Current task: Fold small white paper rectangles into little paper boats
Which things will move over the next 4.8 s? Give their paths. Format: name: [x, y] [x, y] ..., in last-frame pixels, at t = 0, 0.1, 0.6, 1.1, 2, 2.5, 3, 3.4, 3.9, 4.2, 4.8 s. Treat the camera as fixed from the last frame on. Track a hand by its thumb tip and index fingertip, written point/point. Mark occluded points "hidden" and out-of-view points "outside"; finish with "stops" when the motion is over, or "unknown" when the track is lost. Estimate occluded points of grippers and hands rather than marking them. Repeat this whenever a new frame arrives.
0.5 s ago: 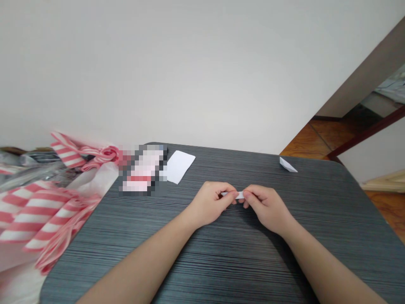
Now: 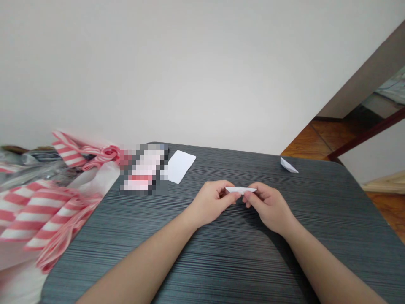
left hand: [239, 194]/[237, 199] [238, 194]/[236, 203] [240, 196]/[237, 205] [239, 196]/[237, 207] [234, 187]/[233, 205] [234, 187]/[233, 203] [234, 187]/[232, 202] [234, 187]/[236, 189] [236, 192]/[240, 185] [242, 200]/[245, 201] [240, 197]/[242, 203]

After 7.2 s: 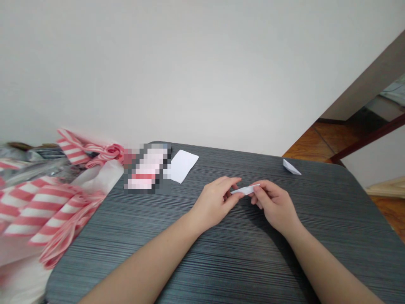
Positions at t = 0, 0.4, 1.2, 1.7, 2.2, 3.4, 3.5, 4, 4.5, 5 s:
small white paper boat: [246, 190] [245, 185] [244, 184] [244, 184] [284, 165] [281, 171] [282, 170] [283, 168] [282, 169] [255, 181]
left hand: [241, 195]/[243, 184] [234, 184]/[236, 190] [234, 185]/[236, 186] [235, 185]/[237, 186] [233, 183]/[234, 180] [230, 182]/[232, 183] [230, 182]/[232, 184] [230, 182]/[232, 184] [230, 182]/[232, 184] [234, 187]/[238, 174]
right hand: [254, 187]/[250, 190] [254, 188]/[247, 189] [255, 188]/[249, 183] [256, 187]/[250, 185] [294, 168]/[291, 169] [285, 177]/[287, 171] [287, 177]/[287, 171] [292, 174]/[290, 171] [289, 174]/[288, 172] [267, 183]/[260, 181]

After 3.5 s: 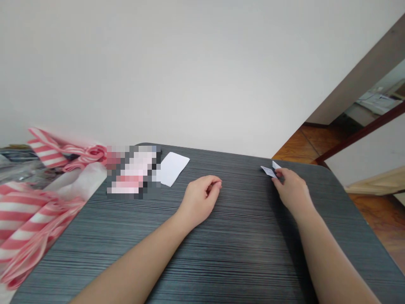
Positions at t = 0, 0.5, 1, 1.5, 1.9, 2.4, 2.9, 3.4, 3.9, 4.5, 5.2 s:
small white paper boat: [270, 172] [271, 170] [270, 171] [244, 183] [234, 195] [232, 193] [232, 192] [234, 191] [232, 190] stops
left hand: [219, 184]/[222, 186] [219, 185]/[222, 187] [219, 185]/[222, 187] [223, 190]/[227, 177] [230, 197]/[234, 197] [232, 198]/[233, 197] [231, 198]/[232, 200] [232, 198]/[234, 198] [231, 197]/[231, 198] [230, 197]/[230, 198] [229, 193]/[233, 193]
right hand: [274, 178]/[275, 173] [279, 175]/[278, 173] [276, 175]/[276, 174] [256, 184]/[248, 183] [243, 194]/[233, 193] [237, 198]/[233, 187] [236, 199]/[232, 183] [235, 197]/[230, 185] [236, 198]/[234, 206] [237, 197]/[234, 205] [235, 193]/[238, 193]

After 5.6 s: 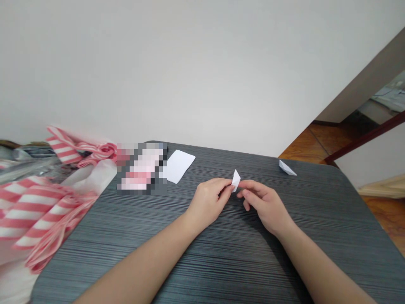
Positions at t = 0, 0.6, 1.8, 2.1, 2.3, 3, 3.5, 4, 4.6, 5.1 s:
small white paper boat: [235, 181] [236, 182] [237, 183] [236, 182] [241, 189] [246, 177] [283, 167] stops
left hand: [232, 188]/[236, 186] [233, 190]/[239, 189] [233, 190]/[240, 187] [231, 187]/[236, 186] [234, 191]/[241, 190] [227, 183]/[230, 175] [228, 184]/[230, 179] [225, 183]/[228, 179] [189, 168]/[185, 162] [186, 167]/[186, 171]
right hand: [243, 193]/[237, 187] [243, 194]/[236, 190] [243, 194]/[235, 189] [246, 188]/[240, 187] [248, 188]/[245, 184] [259, 181]/[256, 182] [291, 174]/[290, 176] [289, 174]/[292, 176] [251, 191]/[249, 193] [253, 190]/[250, 192]

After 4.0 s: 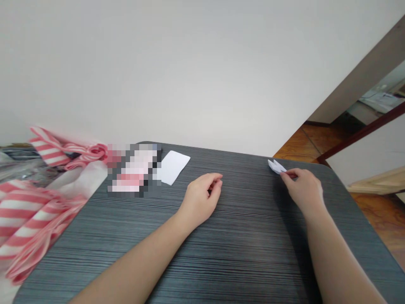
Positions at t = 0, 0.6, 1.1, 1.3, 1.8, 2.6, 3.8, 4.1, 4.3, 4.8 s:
white paper rectangle: [173, 167] [173, 167] [171, 161] [169, 158] [208, 167] [233, 189] [234, 191] [237, 187] stops
left hand: [220, 184]/[223, 179] [183, 169]/[179, 163] [180, 168]/[180, 172] [174, 165]/[175, 168] [197, 169]/[202, 167] [224, 185]/[222, 186] [227, 188]/[227, 175] [228, 187]/[227, 191] [228, 186]/[226, 190] [227, 184]/[225, 189]
right hand: [283, 173]/[286, 176] [246, 191]/[244, 193] [248, 190]/[245, 192] [247, 190]/[245, 192] [245, 191]/[240, 187] [243, 190]/[242, 193] [243, 191]/[240, 181] [244, 189]/[242, 180] [244, 187]/[242, 181] [242, 190]/[245, 205]

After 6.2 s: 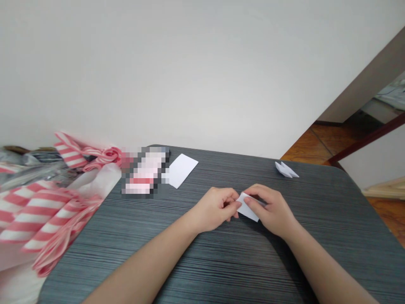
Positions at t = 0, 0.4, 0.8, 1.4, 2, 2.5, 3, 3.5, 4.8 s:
left hand: [242, 205]/[239, 210] [242, 206]/[239, 211] [242, 206]/[238, 212] [242, 208]/[237, 213] [242, 206]/[237, 210] [242, 204]/[237, 208] [241, 202]/[236, 207] [240, 200]/[236, 204] [239, 194]/[229, 212]
right hand: [245, 199]/[242, 200] [246, 197]/[243, 201] [245, 198]/[242, 201] [245, 196]/[244, 204] [247, 196]/[244, 203] [249, 195]/[247, 203] [251, 194]/[248, 203] [253, 192]/[247, 199] [247, 199]/[255, 212]

